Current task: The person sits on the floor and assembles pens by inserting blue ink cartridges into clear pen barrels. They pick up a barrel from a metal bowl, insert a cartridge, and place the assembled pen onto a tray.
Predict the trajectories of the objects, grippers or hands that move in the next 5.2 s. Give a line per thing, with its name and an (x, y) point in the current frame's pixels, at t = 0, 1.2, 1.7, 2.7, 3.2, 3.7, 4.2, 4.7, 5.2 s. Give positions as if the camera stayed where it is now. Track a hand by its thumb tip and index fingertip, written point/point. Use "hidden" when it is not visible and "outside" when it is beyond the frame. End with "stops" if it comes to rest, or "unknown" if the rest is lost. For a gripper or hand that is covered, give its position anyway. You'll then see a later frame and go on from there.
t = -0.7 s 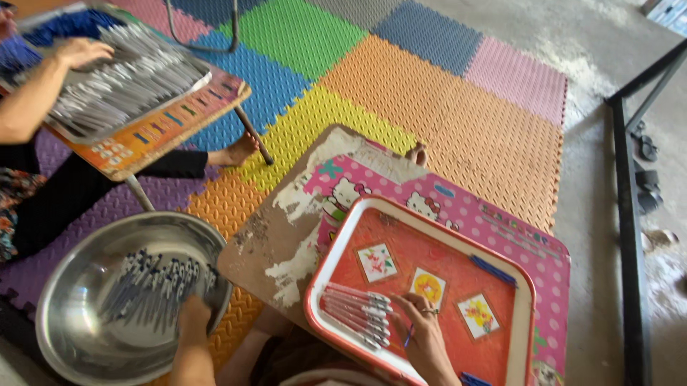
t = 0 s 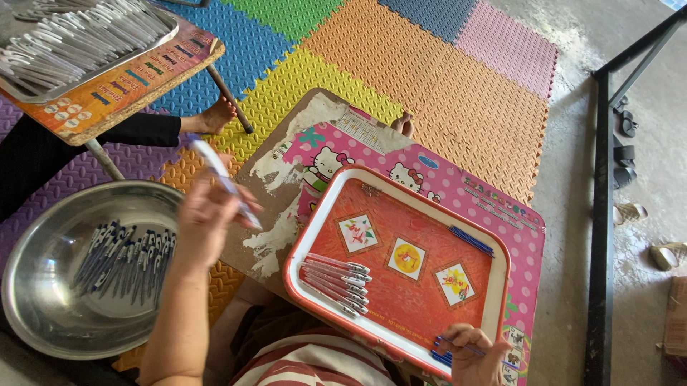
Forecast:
clear pen barrel with white clip: (225, 182) (418, 295) (429, 303) (409, 289) (401, 297) (367, 265) (391, 269) (420, 243) (419, 216)
thin blue ink cartridge: (466, 345) (483, 327) (488, 303) (466, 259) (534, 241) (456, 333) (453, 315) (449, 296) (439, 287)
blue pen plunger piece: (192, 139) (429, 264) (449, 272) (488, 244) (508, 231) (447, 344) hidden hidden hidden
left hand: (234, 194)/(235, 163) (411, 323)/(429, 280) (421, 332)/(440, 288) (403, 301)/(428, 290) (388, 314)/(417, 299) (360, 280)/(382, 259) (385, 282)/(400, 263) (418, 227)/(433, 237) (437, 202)/(438, 207)
right hand: (503, 340)/(456, 345) (432, 305)/(453, 310) (444, 303)/(459, 302) (440, 248)/(433, 254) (532, 220)/(509, 220) (462, 335)/(456, 331) (439, 338)/(445, 337) (431, 276)/(427, 267) (424, 267)/(419, 260)

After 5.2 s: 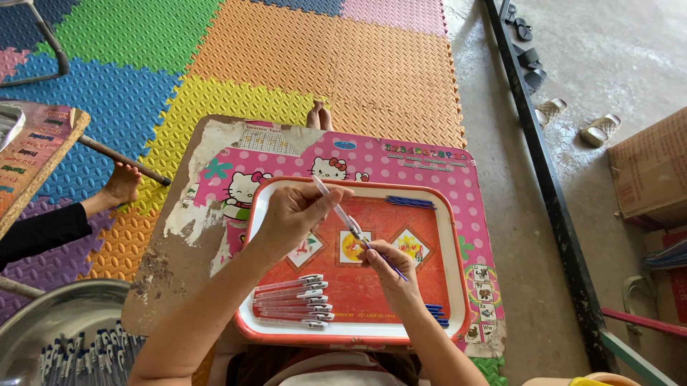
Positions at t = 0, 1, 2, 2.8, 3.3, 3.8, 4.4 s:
clear pen barrel with white clip: (338, 209) (330, 182) (313, 242) (277, 202) (278, 225) (293, 265) (285, 278)
thin blue ink cartridge: (390, 264) (379, 261) (386, 258) (402, 210) (389, 232) (349, 275) hidden
thin blue ink cartridge: hidden (352, 234) (356, 245) (404, 205) stops
left hand: (337, 196)/(344, 197) (335, 157)/(345, 165) (337, 244)/(336, 239) (297, 205)/(295, 200) (270, 207)/(274, 190) (96, 321)/(46, 322) (160, 359)/(138, 357)
right hand: (369, 252)/(362, 246) (359, 250)/(348, 247) (366, 250)/(360, 249) (410, 211)/(411, 204) (367, 228)/(365, 214) (324, 266)/(321, 258) (304, 288)/(299, 274)

